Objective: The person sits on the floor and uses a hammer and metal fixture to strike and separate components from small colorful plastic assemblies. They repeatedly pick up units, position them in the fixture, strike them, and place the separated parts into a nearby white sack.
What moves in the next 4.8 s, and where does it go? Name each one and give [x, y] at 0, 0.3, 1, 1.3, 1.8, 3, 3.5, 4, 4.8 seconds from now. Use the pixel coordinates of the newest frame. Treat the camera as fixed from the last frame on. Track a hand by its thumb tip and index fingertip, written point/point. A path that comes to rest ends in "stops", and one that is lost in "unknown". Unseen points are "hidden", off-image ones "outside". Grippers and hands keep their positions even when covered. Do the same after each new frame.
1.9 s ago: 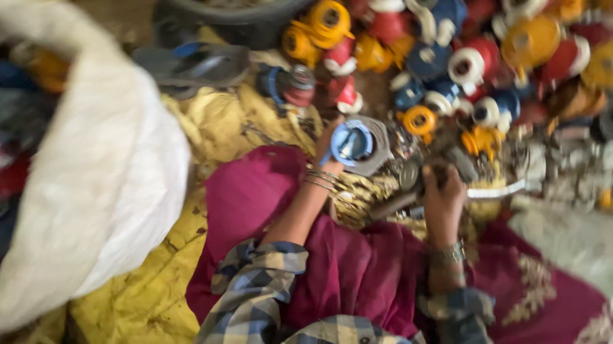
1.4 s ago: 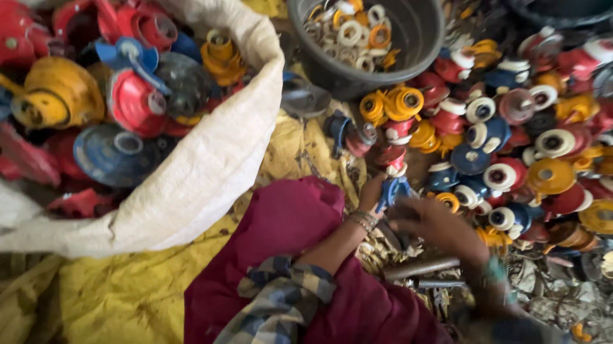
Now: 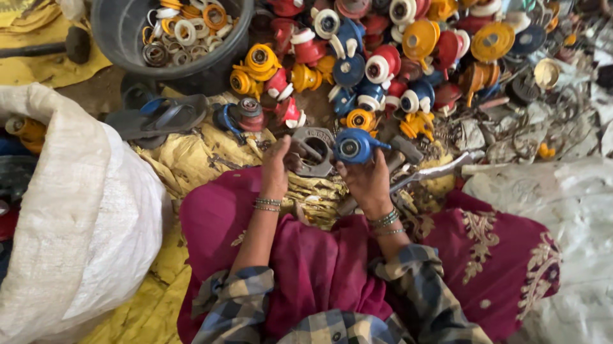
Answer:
blue plastic regulator housing: [354, 146] [355, 148] [363, 137] [342, 153] [335, 164] outside outside hidden hidden
left hand: [284, 138]/[295, 143] [277, 140]/[284, 144] [279, 143]/[285, 147] [280, 143]/[286, 148] [296, 147]/[296, 148] outside outside outside [284, 177]/[288, 176]
right hand: [378, 144]/[352, 136] [379, 144]/[349, 137] [376, 143]/[367, 124] [337, 162]/[322, 144] [331, 175]/[329, 151] [300, 176]/[297, 163] [294, 182]/[292, 169] [327, 152]/[332, 147] [327, 254]/[328, 254]

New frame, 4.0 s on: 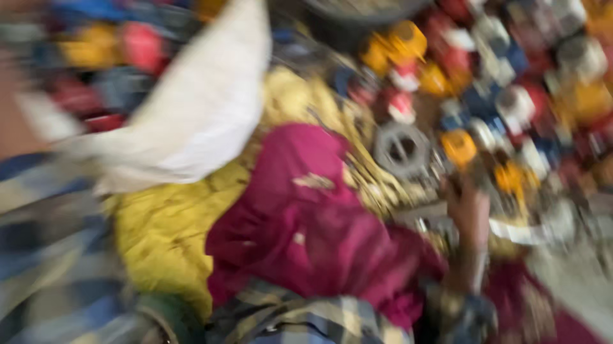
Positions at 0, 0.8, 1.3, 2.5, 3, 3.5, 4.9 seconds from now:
wooden-handled hammer: [478, 226] [478, 226] [478, 226] [462, 203] stops
left hand: [106, 2]/outside [387, 178]/[390, 179] [384, 222]/[389, 216] [408, 189]/[420, 179] [394, 240]/[390, 236] [407, 246]/[416, 241] [408, 239]/[406, 236]
right hand: [444, 181]/[449, 180] [379, 267]/[378, 267] [366, 272]/[368, 276] [430, 229]/[425, 225] [495, 238]/[493, 234] [474, 125]/[491, 106] [431, 254]/[437, 257]

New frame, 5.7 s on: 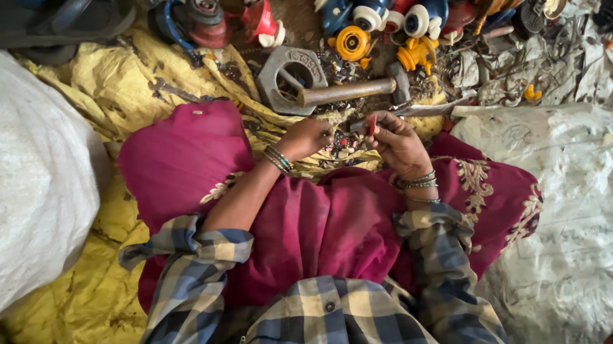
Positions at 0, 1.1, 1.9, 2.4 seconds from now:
handful of small dark scraps: [328, 135] [323, 121] [323, 123] [320, 128]
left hand: [336, 139]/[327, 137] [330, 98]/[334, 107] [333, 104]/[334, 115] [329, 106]/[334, 120]
right hand: [375, 125]/[370, 118] [373, 139]/[372, 140] [371, 142]/[376, 144] [373, 128]/[366, 123]

